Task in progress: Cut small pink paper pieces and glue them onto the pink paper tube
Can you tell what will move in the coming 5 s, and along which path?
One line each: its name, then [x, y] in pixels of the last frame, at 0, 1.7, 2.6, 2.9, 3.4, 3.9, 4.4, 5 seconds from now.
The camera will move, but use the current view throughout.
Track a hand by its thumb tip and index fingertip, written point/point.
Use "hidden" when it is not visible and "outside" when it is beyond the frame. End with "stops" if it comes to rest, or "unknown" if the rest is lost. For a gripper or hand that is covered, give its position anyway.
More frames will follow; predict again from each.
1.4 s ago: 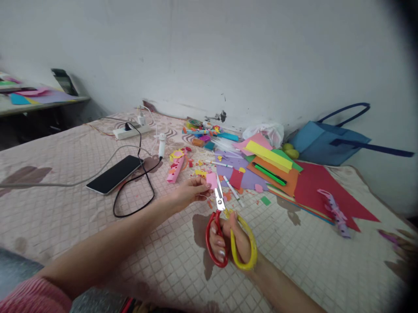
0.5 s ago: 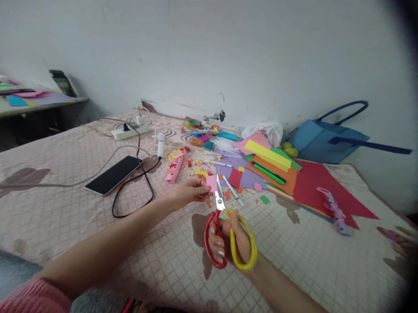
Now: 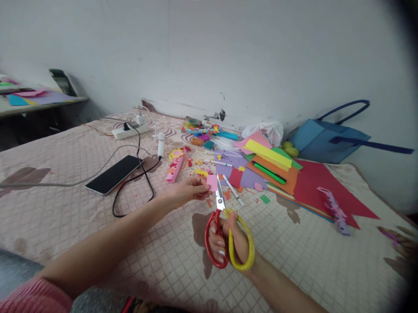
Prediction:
red and yellow scissors: [223, 218] [243, 204] [264, 177] [257, 187] [250, 190] [257, 194] stops
small pink paper piece: [212, 183] [212, 184] [213, 186] [211, 182] [217, 195] [219, 197] [222, 201] [218, 196]
left hand: [211, 188]/[206, 189] [213, 189]/[208, 193] [215, 191]/[208, 195] [213, 187]/[207, 190] [211, 192]/[216, 188] [212, 199]/[222, 192] [219, 206]/[222, 206] [222, 201]/[217, 200]
right hand: [236, 210]/[216, 232] [230, 203]/[233, 209] [257, 183]/[260, 182] [257, 188]/[260, 187] [252, 188]/[251, 188] [223, 200]/[227, 206] [226, 198]/[226, 202] [222, 201]/[222, 202]

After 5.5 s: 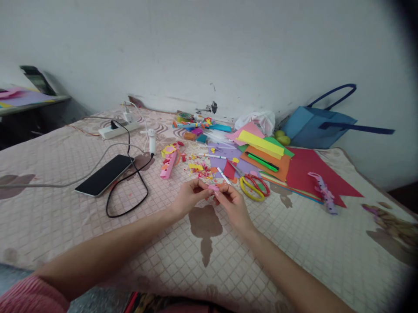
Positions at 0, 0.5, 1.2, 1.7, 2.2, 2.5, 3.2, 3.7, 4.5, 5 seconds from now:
small pink paper piece: [214, 188] [213, 187] [213, 188] [212, 189] [211, 190] [212, 193] [212, 189] [211, 194] [210, 194] [212, 198]
left hand: [214, 191]/[209, 192] [215, 191]/[207, 187] [215, 192]/[209, 186] [216, 194]/[210, 188] [215, 194]/[210, 187] [214, 190]/[209, 194] [216, 193]/[209, 199] [215, 192]/[209, 199] [218, 201]/[209, 204] [216, 196]/[209, 200]

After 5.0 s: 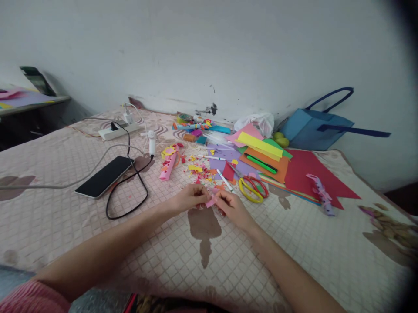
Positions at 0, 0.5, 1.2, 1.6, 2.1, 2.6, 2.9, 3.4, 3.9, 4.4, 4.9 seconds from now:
red and yellow scissors: [249, 185] [245, 183] [241, 184] [238, 185] [233, 188] [236, 187] [237, 187] [210, 211] stops
small pink paper piece: [211, 200] [207, 189] [210, 192] [215, 197] [214, 193] [215, 196] [211, 191] [197, 169] [195, 167] stops
left hand: [215, 198]/[208, 202] [207, 188]/[203, 189] [212, 191]/[206, 194] [216, 197]/[210, 201] [214, 193]/[209, 197] [215, 196]/[209, 200] [211, 191]/[207, 195] [195, 172]/[195, 174] stops
right hand: [217, 195]/[219, 205] [247, 189]/[255, 187] [223, 189]/[228, 189] [217, 192]/[223, 191] [215, 195]/[221, 194] [217, 193]/[222, 191] [222, 189]/[222, 191] [220, 203]/[200, 227] [216, 204]/[198, 229] [217, 204]/[200, 231] [217, 203]/[201, 231]

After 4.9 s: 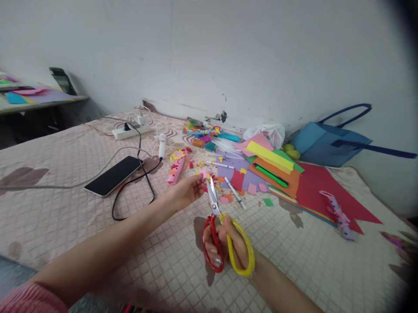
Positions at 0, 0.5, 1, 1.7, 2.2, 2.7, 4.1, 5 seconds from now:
red and yellow scissors: [219, 223] [219, 223] [223, 221] [225, 221] [225, 221] [229, 222] [259, 195] [271, 200]
small pink paper piece: [203, 174] [205, 175] [209, 178] [209, 178] [209, 178] [212, 181] [218, 200] [218, 199]
small pink paper square: [252, 189] [252, 189] [252, 189] [252, 189] [252, 189] [252, 189] hidden [235, 195]
left hand: [202, 176]/[203, 179] [204, 178]/[204, 180] [212, 183]/[207, 185] [211, 183]/[207, 185] [211, 183]/[207, 184] [213, 186]/[208, 188] [221, 203]/[213, 206] [219, 199]/[215, 202]
right hand: [227, 214]/[208, 243] [227, 214]/[208, 242] [229, 214]/[212, 238] [227, 213]/[216, 237] [228, 214]/[216, 238] [235, 213]/[216, 238] [257, 195]/[259, 190] [241, 193]/[240, 199]

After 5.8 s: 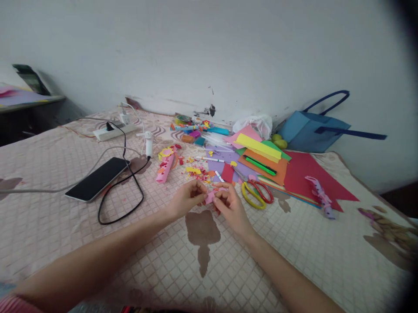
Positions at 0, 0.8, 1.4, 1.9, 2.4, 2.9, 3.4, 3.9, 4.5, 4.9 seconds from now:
left hand: [212, 197]/[207, 195] [212, 199]/[210, 198] [213, 198]/[209, 198] [213, 199]/[207, 192] [212, 198]/[207, 193] [215, 199]/[211, 195] [214, 198]/[210, 200] stops
right hand: [215, 199]/[216, 190] [216, 199]/[216, 197] [215, 198]/[217, 199] [215, 197]/[217, 194] [213, 198]/[214, 202] [215, 197]/[216, 202] [217, 195]/[216, 202] [215, 197]/[215, 202] [215, 197]/[217, 205] [217, 195]/[215, 201]

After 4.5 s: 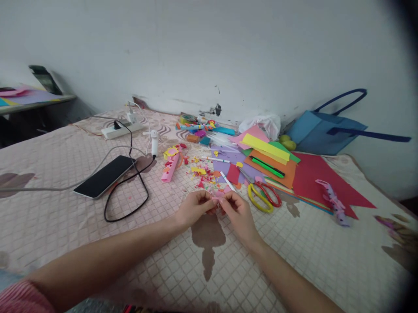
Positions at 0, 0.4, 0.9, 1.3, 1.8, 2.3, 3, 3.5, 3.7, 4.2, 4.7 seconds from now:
right hand: [220, 199]/[222, 206] [223, 196]/[221, 203] [220, 198]/[221, 205] [225, 195]/[222, 206] [221, 190]/[218, 197] [220, 197]/[220, 200] [220, 197]/[221, 203] [221, 196]/[219, 202] [221, 197]/[222, 204] stops

